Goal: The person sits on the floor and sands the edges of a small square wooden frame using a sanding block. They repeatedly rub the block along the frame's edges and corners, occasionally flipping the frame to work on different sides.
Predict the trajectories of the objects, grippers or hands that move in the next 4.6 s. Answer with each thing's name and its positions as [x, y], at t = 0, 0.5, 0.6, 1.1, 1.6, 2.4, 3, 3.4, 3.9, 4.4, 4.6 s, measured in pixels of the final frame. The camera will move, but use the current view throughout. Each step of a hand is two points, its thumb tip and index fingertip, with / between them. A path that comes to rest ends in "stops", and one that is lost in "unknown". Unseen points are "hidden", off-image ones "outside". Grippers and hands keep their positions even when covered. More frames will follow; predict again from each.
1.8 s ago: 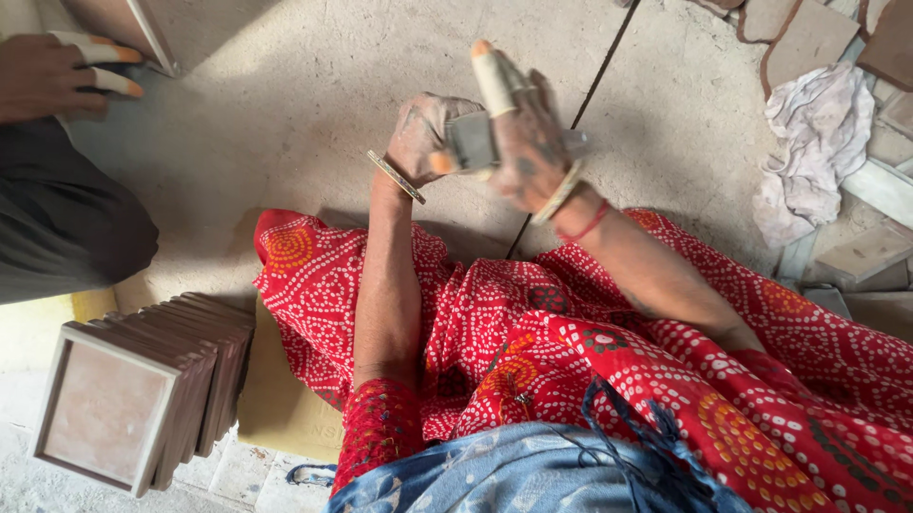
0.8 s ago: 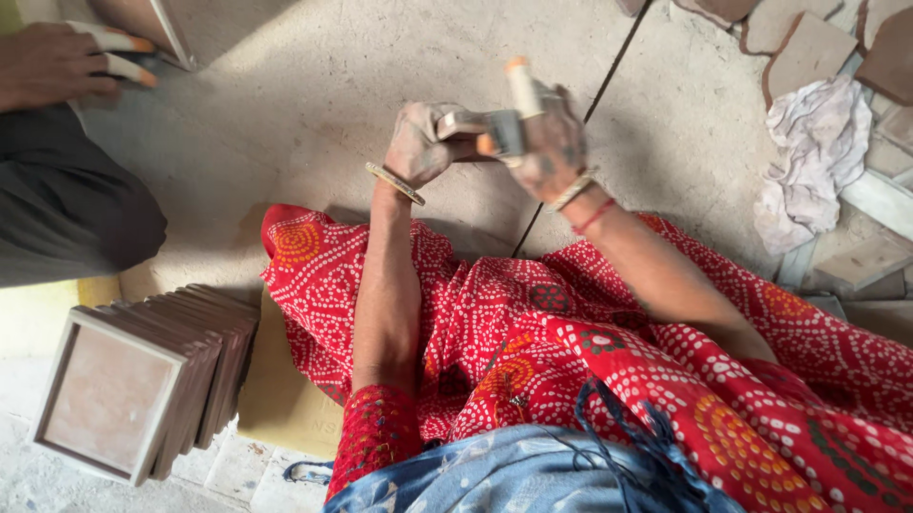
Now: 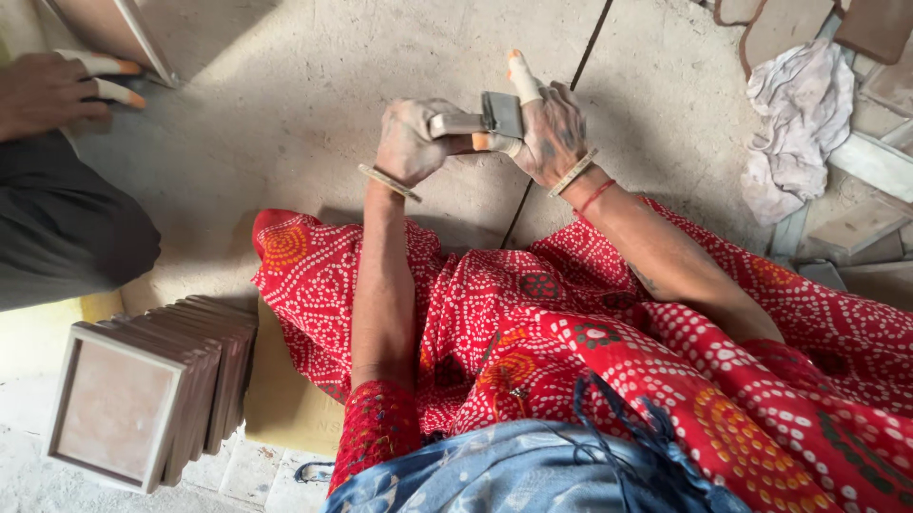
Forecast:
small square wooden frame: [476, 130] [477, 135] [462, 137] [474, 110] [491, 130] [479, 148] [470, 149] [483, 129] [470, 140] [465, 145] [478, 148]
gray sanding block: [502, 115] [447, 118] [487, 114] [585, 54] [518, 92] [428, 131] [459, 117] [548, 55] [432, 106] [463, 91] [420, 108]
left hand: [460, 133]/[461, 123] [459, 150]/[444, 133] [454, 140]/[444, 128] [445, 143]/[440, 124] [514, 129]/[494, 119] [471, 153]/[451, 121] [468, 137]/[464, 127] [479, 136]/[470, 124] [447, 145]/[444, 136] [454, 144]/[457, 128] [442, 144]/[445, 134]
right hand: [480, 134]/[510, 77] [439, 128]/[461, 73] [465, 140]/[498, 94] [573, 51]/[524, 66] [513, 99]/[499, 59] [429, 163]/[458, 81] [459, 127]/[475, 72] [528, 82]/[520, 42] [426, 114]/[449, 65] [462, 109]/[481, 94] [425, 123]/[442, 73]

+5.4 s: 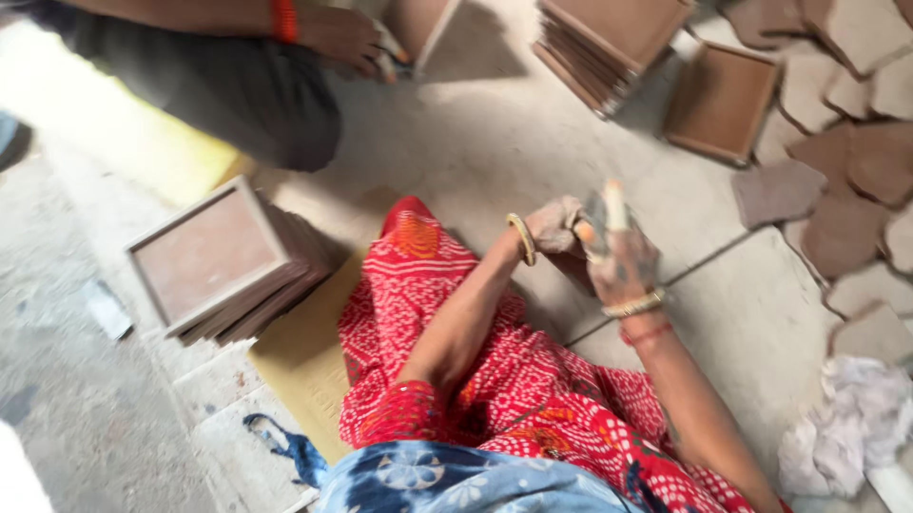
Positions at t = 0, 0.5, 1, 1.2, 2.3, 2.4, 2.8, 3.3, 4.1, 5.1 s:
small square wooden frame: [573, 259] [579, 256] [569, 246] [571, 241] [588, 257] [601, 253] [596, 254] [590, 267] stops
gray sanding block: [595, 221] [609, 224] [637, 283] [652, 296] [619, 208] [649, 229] [645, 238] [602, 203] [657, 256] [551, 194]
left hand: [577, 241]/[586, 234] [595, 246]/[601, 229] [554, 234]/[561, 219] [551, 226]/[560, 208] [586, 243]/[598, 223] [589, 243]/[595, 219] [592, 249]/[598, 226] [589, 249]/[599, 226] [585, 253]/[590, 225] [584, 244]/[587, 221]
right hand: [592, 232]/[607, 200] [600, 255]/[618, 232] [627, 282]/[640, 276] [652, 282]/[649, 280] [614, 219]/[636, 206] [643, 238]/[661, 224] [660, 220]/[655, 222] [618, 195]/[616, 197] [665, 250]/[654, 249] [563, 184]/[571, 194]

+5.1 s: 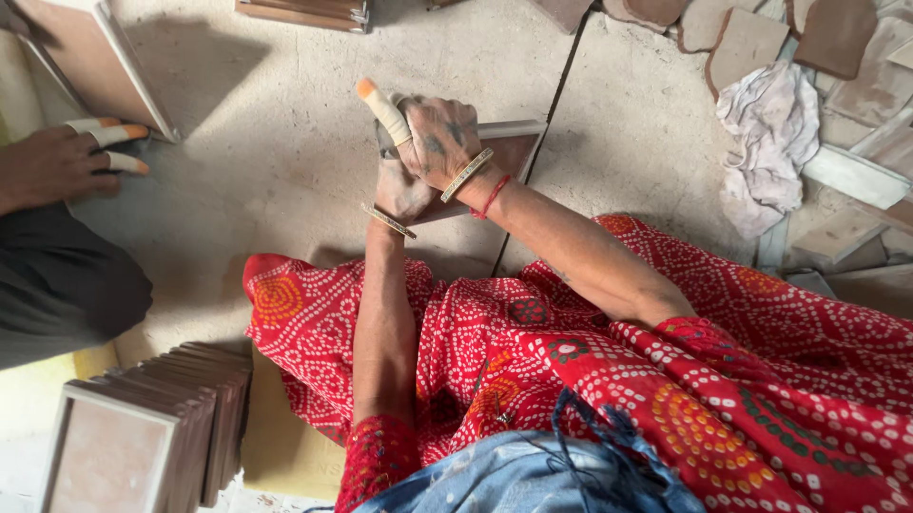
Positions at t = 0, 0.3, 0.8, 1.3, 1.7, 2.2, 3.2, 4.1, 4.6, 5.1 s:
small square wooden frame: [478, 168] [466, 168] [500, 155] [478, 174] [482, 173] [487, 168] [474, 177] [467, 180] [474, 176] [477, 168]
gray sanding block: [388, 135] [503, 107] [512, 68] [422, 99] [429, 112] [477, 72] [420, 119] [406, 128] [478, 112] [515, 105]
left hand: [452, 158]/[438, 134] [445, 170]/[431, 144] [462, 192]/[461, 169] [476, 144]/[444, 152] [475, 141]/[465, 130] [487, 146]/[469, 136] [461, 146]/[454, 144] [457, 142]/[453, 136] [476, 150]/[456, 148] [471, 150]/[447, 149]
right hand: [388, 120]/[406, 120] [499, 101]/[504, 116] [519, 61]/[538, 26] [427, 73]/[443, 73] [437, 81]/[449, 79] [469, 63]/[478, 69] [398, 116]/[428, 106] [400, 144]/[428, 121] [473, 118]/[476, 104] [506, 90]/[511, 86]

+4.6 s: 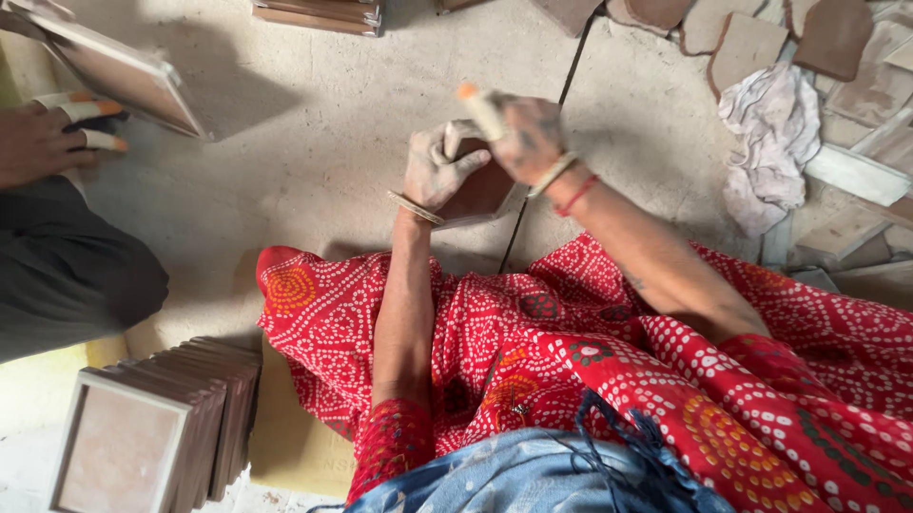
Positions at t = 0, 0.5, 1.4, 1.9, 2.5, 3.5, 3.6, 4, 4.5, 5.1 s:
small square wooden frame: [481, 177] [483, 169] [480, 178] [474, 170] [483, 163] [474, 168] [468, 171] [464, 165] [479, 166] [470, 175]
gray sanding block: [485, 114] [520, 108] [435, 113] [533, 105] [437, 103] [412, 137] [457, 116] [459, 111] [504, 88] [452, 115]
left hand: [483, 151]/[464, 150] [478, 151]/[455, 151] [482, 158]/[463, 154] [471, 152]/[457, 141] [472, 168]/[465, 155] [458, 169]/[447, 160] [457, 172]/[450, 154] [450, 166]/[447, 149] [463, 169]/[451, 147] [457, 172]/[445, 148]
right hand: [480, 120]/[483, 106] [512, 93]/[516, 90] [446, 91]/[457, 89] [541, 92]/[532, 109] [443, 80]/[455, 78] [404, 139]/[425, 127] [452, 114]/[452, 110] [450, 113]/[452, 104] [517, 104]/[523, 72] [468, 111]/[470, 93]

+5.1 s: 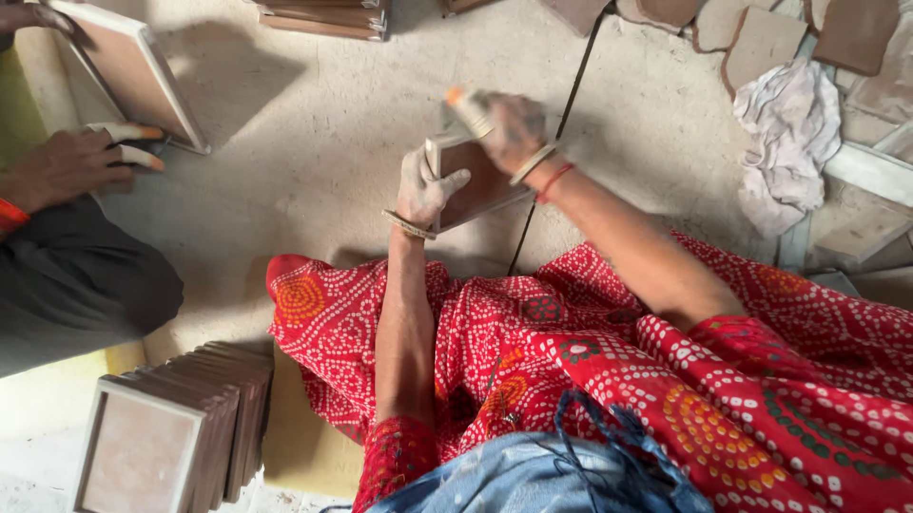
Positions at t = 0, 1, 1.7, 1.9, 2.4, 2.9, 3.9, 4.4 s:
small square wooden frame: [478, 177] [476, 178] [485, 180] [483, 181] [483, 184] [499, 178] [495, 175] [481, 173]
gray sanding block: [459, 117] [420, 141] [446, 108] [450, 101] [440, 115] [488, 119] [507, 124] [554, 170]
left hand: [465, 173]/[453, 150] [471, 161]/[463, 134] [487, 161]/[476, 157] [479, 166]/[468, 152] [485, 166]/[474, 158] [505, 176]/[497, 157] [494, 167]/[486, 146] [474, 169]/[463, 149]
right hand: [475, 112]/[477, 93] [423, 116]/[440, 111] [445, 100]/[460, 101] [453, 105]/[472, 97] [447, 111]/[459, 96] [499, 101]/[500, 140] [548, 131]/[545, 114] [544, 162]/[561, 179]

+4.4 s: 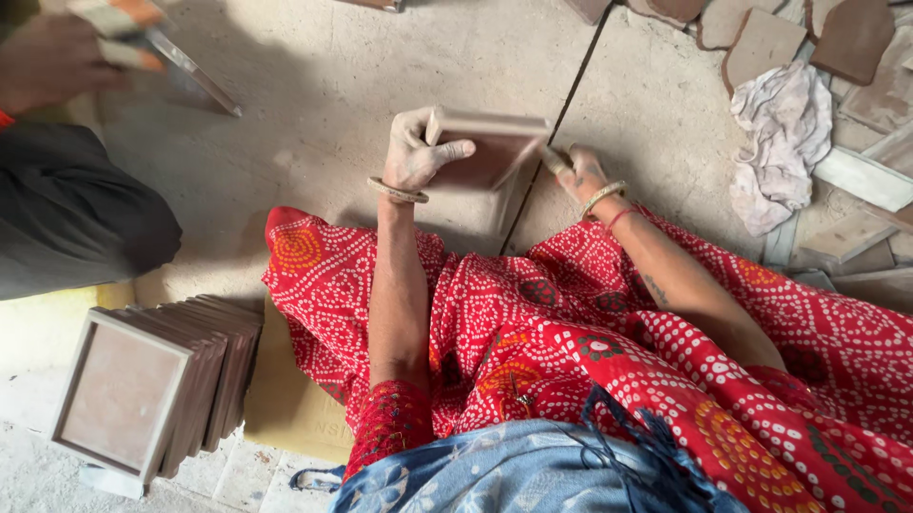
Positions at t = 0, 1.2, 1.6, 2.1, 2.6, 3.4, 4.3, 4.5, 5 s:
small square wooden frame: [482, 152] [463, 108] [460, 116] [457, 113] [467, 114] [479, 139] stops
gray sanding block: [553, 160] [528, 176] [557, 167] [533, 162] [553, 136] [535, 115] [540, 128] [533, 81] [553, 144]
left hand: [476, 147]/[466, 127] [439, 100]/[426, 94] [422, 87]/[410, 92] [507, 138]/[492, 130] [434, 100]/[403, 71] [433, 118]/[426, 90] [431, 119]/[427, 88] [430, 113]/[425, 83] [431, 119]/[423, 94]
right hand: [545, 150]/[560, 169] [503, 191]/[541, 145] [580, 130]/[581, 119] [548, 126]/[551, 119] [551, 128]/[554, 127] [543, 106]/[559, 89] [539, 118]/[551, 109] [536, 79]/[554, 66] [559, 140]/[566, 125]

